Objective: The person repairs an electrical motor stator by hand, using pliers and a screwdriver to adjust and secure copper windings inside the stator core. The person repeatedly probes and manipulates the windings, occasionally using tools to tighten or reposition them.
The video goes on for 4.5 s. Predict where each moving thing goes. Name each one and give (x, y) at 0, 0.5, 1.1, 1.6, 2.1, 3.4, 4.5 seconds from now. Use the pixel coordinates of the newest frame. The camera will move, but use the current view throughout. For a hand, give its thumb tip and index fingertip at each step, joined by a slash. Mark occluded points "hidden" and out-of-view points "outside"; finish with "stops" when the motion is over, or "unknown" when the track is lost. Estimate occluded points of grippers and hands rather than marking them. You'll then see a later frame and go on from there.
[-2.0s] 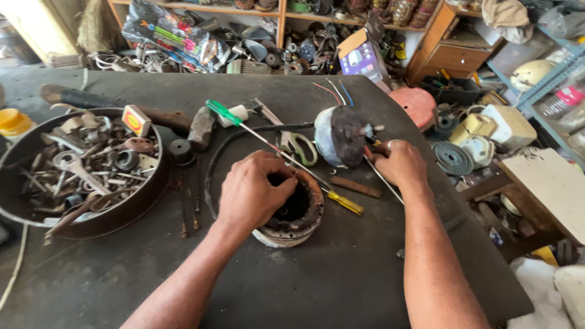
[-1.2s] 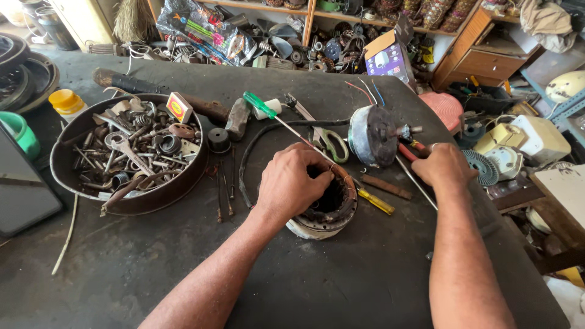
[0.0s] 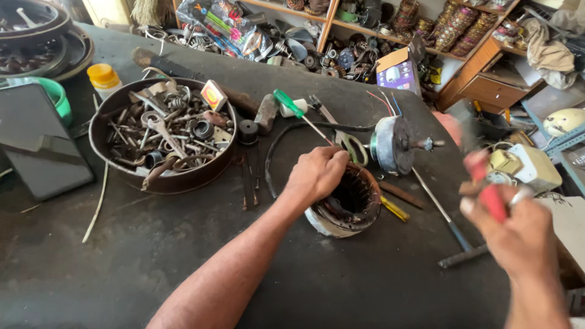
red-handled pliers: (482, 175) (421, 251) (391, 247) (386, 244) (378, 243) (429, 238) (417, 229)
motor stator with copper windings: (345, 201) (345, 206) (349, 209) (349, 210) (348, 209) (355, 213) (358, 208)
left hand: (340, 154)/(344, 158) (358, 159)/(358, 160) (363, 165)/(362, 162) (363, 166)/(361, 162) (362, 166)/(359, 163) (371, 189)/(375, 176) (361, 185)/(369, 169)
right hand: (465, 205)/(470, 185) (451, 273)/(430, 275) (435, 260)/(412, 274) (425, 263)/(406, 276) (412, 265)/(392, 276) (458, 267)/(454, 264) (450, 255)/(438, 250)

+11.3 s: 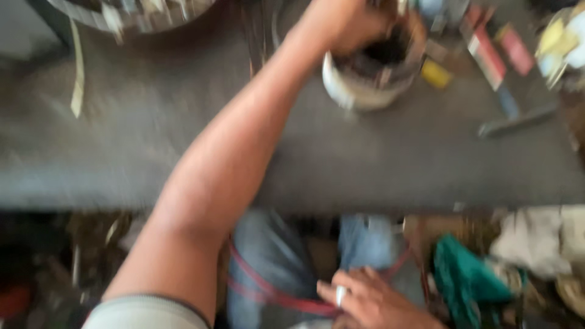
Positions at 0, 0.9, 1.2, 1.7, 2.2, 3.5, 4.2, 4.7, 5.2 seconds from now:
red-handled pliers: (495, 50) (495, 50) (495, 50) (497, 55) (516, 43) (534, 32) stops
green-handled scissors: hidden outside outside outside outside outside outside (430, 23) (438, 42)
motor stator with copper windings: hidden (411, 53) (416, 52) (408, 56) (394, 59) (392, 64) (397, 59) (391, 59) (386, 59)
right hand: (342, 318)/(326, 287) outside outside (504, 51)/(509, 47) (515, 43)/(520, 50) (433, 31)/(421, 1) (422, 35)/(403, 8) (444, 62)/(432, 41) (450, 67)/(458, 58)

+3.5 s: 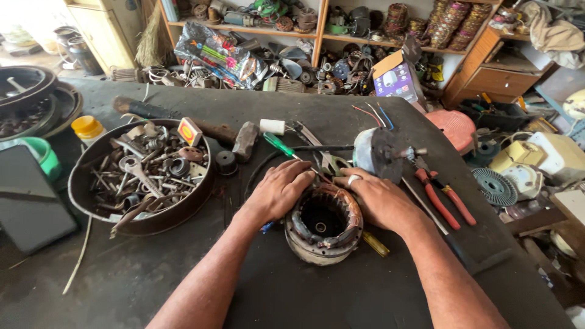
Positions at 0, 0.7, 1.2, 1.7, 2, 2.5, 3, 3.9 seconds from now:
green-handled scissors: (324, 156) (326, 161) (353, 185) (361, 199) (407, 192) (399, 187) (411, 241) (425, 214)
motor stator with copper windings: (324, 223) (320, 226) (317, 225) stops
left hand: (309, 183)/(317, 172) (308, 208)/(310, 182) (302, 207)/(303, 183) (307, 201)/(307, 183) (313, 201)/(311, 183) (317, 203)/(312, 183) (315, 201)/(318, 178) (319, 198)/(324, 179)
right hand: (351, 196)/(336, 176) (344, 198)/(326, 180) (370, 213)/(358, 197) (374, 220)/(381, 210) (429, 214)/(421, 210) (441, 218)/(404, 222) (449, 272)/(440, 266) (458, 244)/(459, 235)

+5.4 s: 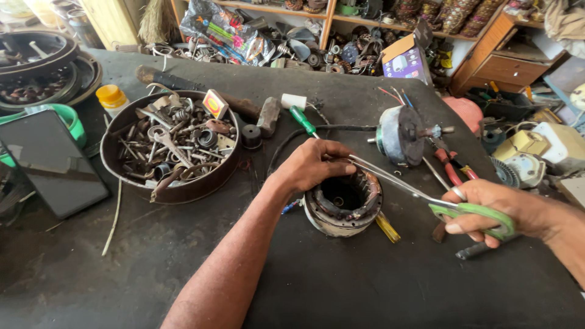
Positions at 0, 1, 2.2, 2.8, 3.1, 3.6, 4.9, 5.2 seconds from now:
green-handled scissors: (430, 201) (417, 216) (410, 212) (404, 218) (400, 206) (393, 207) (416, 155) (445, 204)
right hand: (447, 225)/(446, 219) (433, 245)/(430, 241) (419, 239)/(421, 237) (407, 240)/(414, 238) (400, 229)/(415, 234) (387, 219)/(407, 225) (394, 184)/(409, 182) (440, 243)/(460, 216)

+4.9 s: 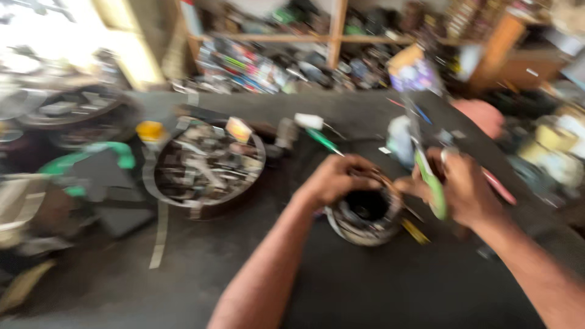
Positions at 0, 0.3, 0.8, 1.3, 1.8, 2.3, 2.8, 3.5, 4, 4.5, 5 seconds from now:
green-handled scissors: (422, 160) (458, 203) (495, 183) stops
yellow-handled screwdriver: (414, 231) (414, 231) (414, 231) (414, 231) (414, 231) (414, 231) (414, 231) (414, 231) (414, 231) (414, 231) (403, 208)
left hand: (374, 185)/(377, 171) (365, 186)/(377, 165) (372, 188)/(372, 174) (367, 191)/(370, 182) (368, 188)/(366, 183) (373, 191)/(364, 184) (363, 182)/(361, 169) (363, 183)/(350, 173) (364, 183)/(350, 173) stops
right hand: (409, 189)/(424, 186) (461, 243)/(480, 215) (395, 164)/(387, 156) (382, 170)/(378, 167) (383, 171)/(381, 165) (394, 181)/(384, 179) (392, 195)/(383, 181) (389, 176)/(382, 171) (386, 176)/(375, 173) (388, 178)/(381, 170) (413, 212)/(400, 182)

